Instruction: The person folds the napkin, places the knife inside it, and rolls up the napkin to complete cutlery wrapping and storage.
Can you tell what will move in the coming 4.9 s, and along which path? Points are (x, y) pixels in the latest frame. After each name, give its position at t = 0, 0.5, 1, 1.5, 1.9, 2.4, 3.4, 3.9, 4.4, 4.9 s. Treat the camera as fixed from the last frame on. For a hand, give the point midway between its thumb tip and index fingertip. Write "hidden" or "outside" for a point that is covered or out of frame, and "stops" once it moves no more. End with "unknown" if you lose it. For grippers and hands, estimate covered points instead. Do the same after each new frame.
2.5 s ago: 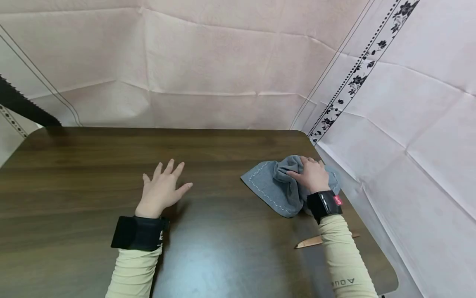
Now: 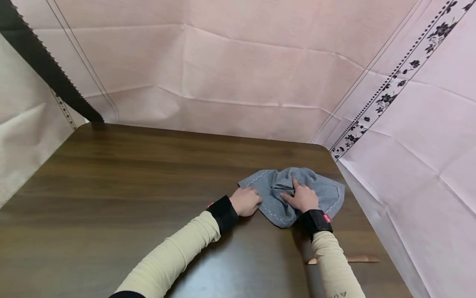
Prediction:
grey cloth napkin: (289, 195) (271, 196) (253, 195) (228, 195) (216, 195) (219, 197) (228, 201) (230, 199) stops
left hand: (257, 205) (240, 203) (225, 199) (201, 195) (190, 196) (182, 193) (174, 185) (184, 189) (175, 191) (164, 188)
right hand: (286, 186) (266, 187) (241, 188) (217, 186) (217, 191) (237, 202) (255, 192) (256, 184) (265, 178) (286, 188)

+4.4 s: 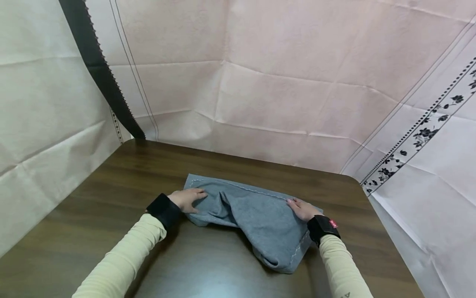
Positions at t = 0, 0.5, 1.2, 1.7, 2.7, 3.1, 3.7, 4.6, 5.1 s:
grey cloth napkin: (254, 215) (253, 214) (253, 212) (255, 206) (252, 200) (251, 198) (252, 202) (254, 210) (258, 212)
left hand: (201, 203) (192, 199) (192, 210) (185, 183) (266, 232) (272, 225) (252, 229) (225, 226) (224, 206)
right hand: (288, 200) (310, 213) (275, 251) (297, 244) (295, 230) (276, 230) (288, 250) (264, 246) (253, 264)

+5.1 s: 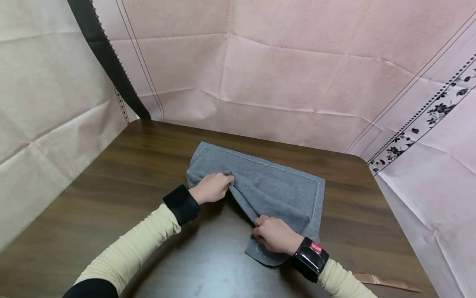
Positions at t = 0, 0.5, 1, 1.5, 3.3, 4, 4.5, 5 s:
grey cloth napkin: (262, 192) (263, 196) (262, 190) (259, 193) (247, 206) (247, 210) (249, 209) (248, 206)
right hand: (256, 241) (282, 257) (292, 232) (291, 234) (287, 234) (291, 195) (291, 188) (292, 184)

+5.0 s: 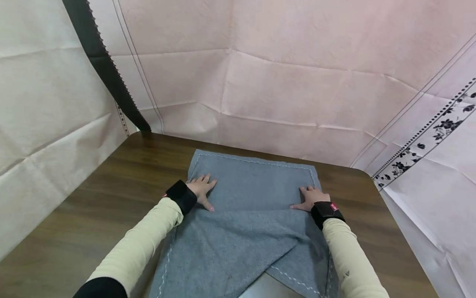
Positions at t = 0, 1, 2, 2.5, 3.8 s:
left hand: (213, 195) (185, 202) (201, 232) (195, 244) (156, 297)
right hand: (295, 198) (305, 283) (273, 255) (298, 224) unknown

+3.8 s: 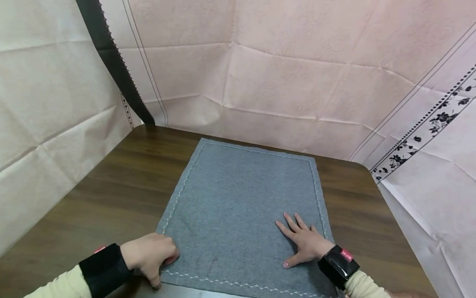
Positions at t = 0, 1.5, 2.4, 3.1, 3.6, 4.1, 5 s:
grey cloth napkin: (250, 215) (251, 215) (258, 215) (269, 206) (274, 200) (281, 196) (285, 193)
left hand: (162, 274) (200, 224) (218, 232) unknown

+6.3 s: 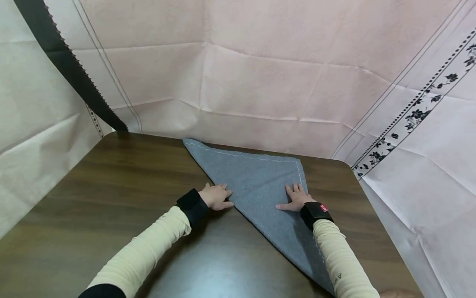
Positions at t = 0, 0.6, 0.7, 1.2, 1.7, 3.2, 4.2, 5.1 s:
grey cloth napkin: (268, 200) (249, 205) (244, 205) (232, 209) (229, 215) (229, 221) stops
left hand: (231, 199) (217, 218) (214, 222) (205, 245) (207, 261) (128, 234) (162, 233) (189, 231)

